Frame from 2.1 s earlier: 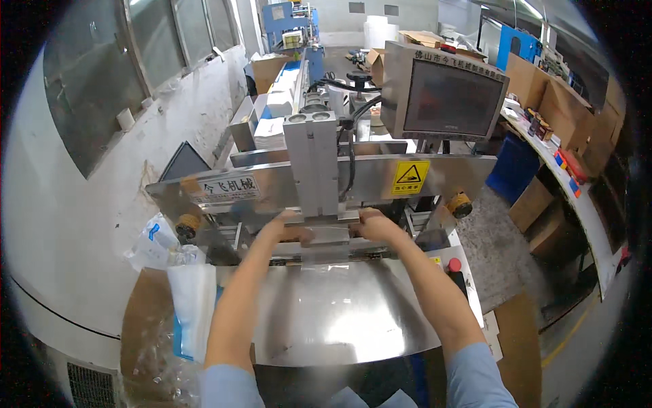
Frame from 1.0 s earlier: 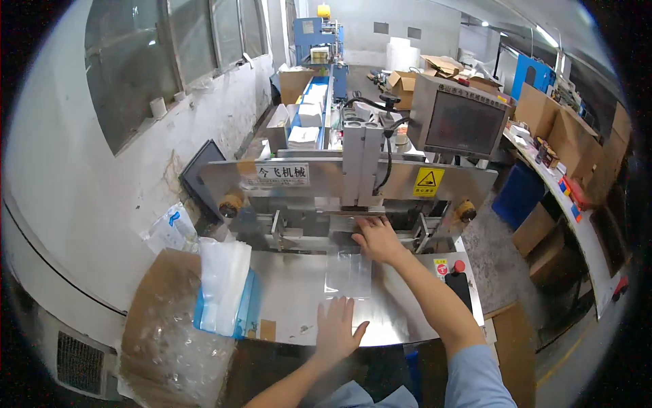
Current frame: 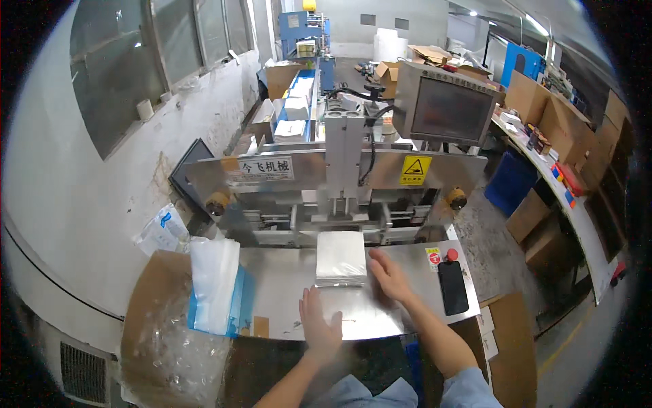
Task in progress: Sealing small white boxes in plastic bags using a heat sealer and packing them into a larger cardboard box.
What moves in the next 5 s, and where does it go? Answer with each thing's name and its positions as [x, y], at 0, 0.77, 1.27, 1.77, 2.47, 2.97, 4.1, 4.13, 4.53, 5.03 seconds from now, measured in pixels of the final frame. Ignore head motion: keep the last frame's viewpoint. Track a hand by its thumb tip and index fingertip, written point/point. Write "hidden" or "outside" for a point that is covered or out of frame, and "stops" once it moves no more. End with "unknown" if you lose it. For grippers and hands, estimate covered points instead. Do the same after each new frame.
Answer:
white box-shaped pack: [340, 257] [369, 274] [421, 291] [393, 336] [506, 329] [474, 364] [507, 379] stops
left hand: [338, 311]/[314, 290] [331, 275]/[323, 263] [316, 244]/[318, 249] [245, 336]/[256, 323] [390, 325]/[381, 298] [174, 266]/[165, 249] [349, 337]/[353, 332] [348, 338]/[353, 334] [353, 336]/[353, 337] [363, 344]/[367, 332]
right hand: [372, 262]/[372, 251] [365, 266]/[367, 258] [407, 315]/[415, 280] [397, 356]/[388, 354] [494, 338]/[495, 332] [476, 375]/[476, 378] [382, 337]/[383, 320] [382, 338]/[382, 326] [400, 325]/[401, 323] [382, 337]/[384, 332]

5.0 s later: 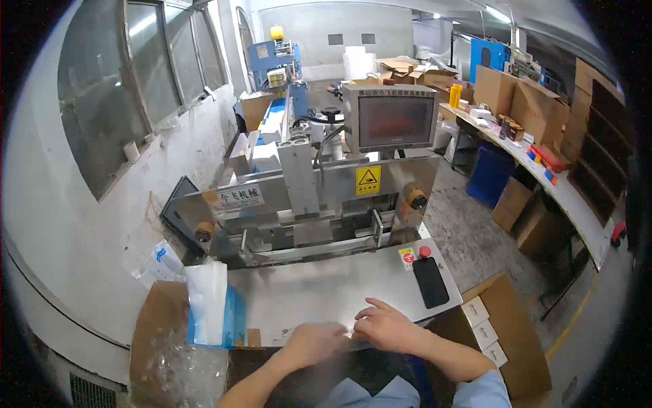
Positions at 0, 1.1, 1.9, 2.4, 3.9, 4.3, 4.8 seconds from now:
white box-shaped pack: hidden hidden hidden hidden [335, 303] [414, 325] [494, 380]
clear plastic bag: [348, 337] [305, 276] [321, 270] [321, 269] hidden hidden hidden
left hand: [341, 340]/[344, 329] [290, 245]/[290, 235] [344, 316]/[324, 297] [330, 314]/[308, 300] [324, 298]/[310, 282] [314, 262]/[301, 254] [317, 244]/[313, 243]
right hand: [360, 333]/[361, 328] [319, 242]/[321, 238] [324, 252]/[322, 236] [324, 242]/[323, 233] [357, 287]/[370, 260] [426, 328]/[432, 301] [506, 376]/[505, 378]

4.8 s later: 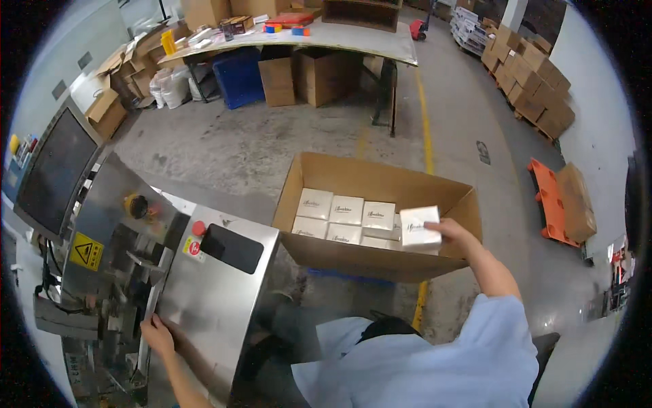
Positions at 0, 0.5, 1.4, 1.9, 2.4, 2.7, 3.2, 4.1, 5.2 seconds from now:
white box-shaped pack: [420, 227] [379, 238] stops
clear plastic bag: hidden hidden outside [234, 401] [245, 376] [215, 374] [174, 342] [172, 334] hidden
left hand: [152, 315]/[151, 316] outside outside [211, 405]/[214, 404] [224, 385]/[219, 377] [207, 390]/[205, 385] [139, 334]/[143, 333] [216, 351]/[191, 353] [202, 364]/[180, 383]
right hand: [429, 219]/[428, 218] [408, 252]/[407, 245] [255, 265]/[241, 254] [210, 381]/[208, 374] [230, 374]/[220, 369] [228, 356]/[218, 346] [149, 306]/[154, 301] [153, 321]/[137, 309] [144, 314]/[137, 298]

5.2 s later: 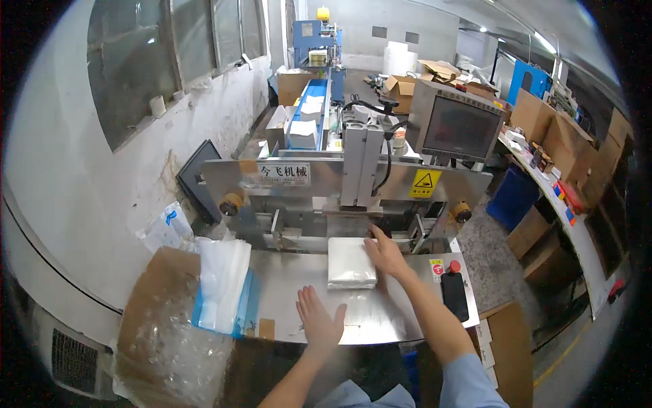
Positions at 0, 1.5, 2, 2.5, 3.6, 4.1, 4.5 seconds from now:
white box-shaped pack: [350, 262] [405, 322] [407, 350] [453, 328] [480, 406] [498, 402] [498, 402]
left hand: [343, 307]/[308, 288] [331, 251]/[333, 255] [312, 332]/[337, 333] [440, 347]/[424, 310] [190, 239]/[173, 230] [173, 234]/[168, 234] [355, 340]/[350, 332]
right hand: [367, 243]/[371, 230] [415, 326]/[418, 297] [424, 362]/[424, 328] [447, 344]/[445, 334] outside [508, 381]/[513, 380] [408, 349]/[428, 314]

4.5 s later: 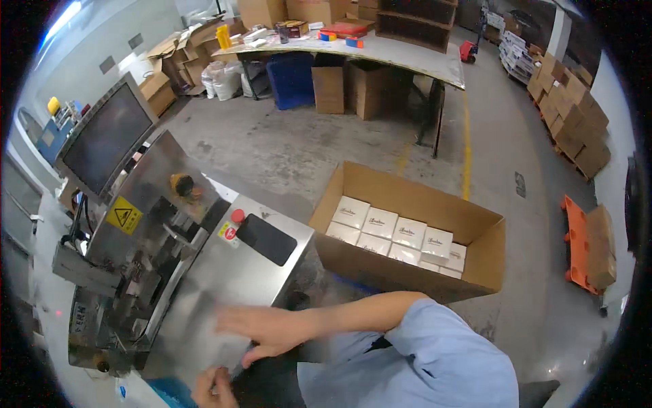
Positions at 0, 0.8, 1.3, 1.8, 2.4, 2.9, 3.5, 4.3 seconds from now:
clear plastic bag: [226, 362] [258, 374] [243, 371] [242, 360] [193, 328] [189, 307] [188, 311] [182, 305]
left hand: [220, 373]/[215, 368] [229, 371]/[228, 377] [247, 367]/[241, 363] [224, 377]/[222, 369] [173, 333]/[179, 336] [149, 292]/[149, 280] [223, 328]/[200, 325] [227, 343]/[205, 341]
right hand: [239, 355]/[213, 318] [243, 364]/[244, 357] [250, 364]/[249, 358] [262, 354]/[261, 349] [195, 303]/[199, 302] [170, 269]/[172, 263] [169, 290]/[159, 276] [164, 289]/[156, 272]

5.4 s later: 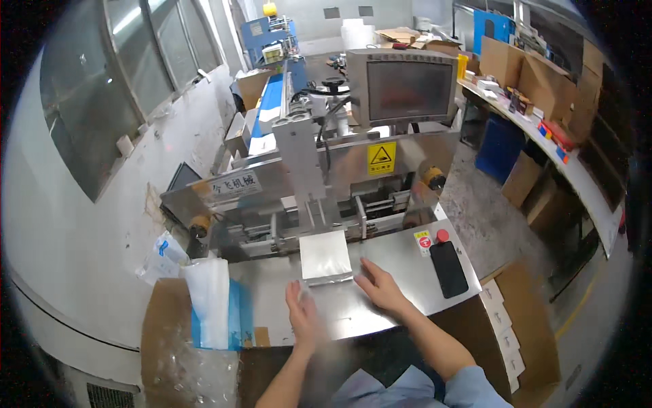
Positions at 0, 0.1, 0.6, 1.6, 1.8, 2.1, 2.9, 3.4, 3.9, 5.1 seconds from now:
white box-shaped pack: [325, 256] [327, 255] [334, 275] [389, 361] [424, 321] [507, 335] [494, 383] hidden hidden hidden
clear plastic bag: hidden hidden hidden hidden hidden hidden hidden [193, 285] [325, 328] [355, 321]
left hand: [308, 297]/[294, 284] [303, 272]/[293, 263] [297, 252]/[301, 255] [357, 337]/[368, 337] [406, 322]/[398, 305] [417, 337]/[413, 314] [199, 277]/[197, 275] [182, 277]/[182, 283] [301, 320]/[306, 314] [334, 327]/[330, 323]
right hand: [358, 279]/[364, 261] [350, 268]/[358, 252] [348, 272]/[364, 250] [420, 340]/[410, 321] [456, 327]/[447, 310] [511, 341]/[521, 328] [497, 380]/[502, 379] [499, 327]/[500, 322] [384, 312]/[387, 281] [380, 319]/[377, 315]

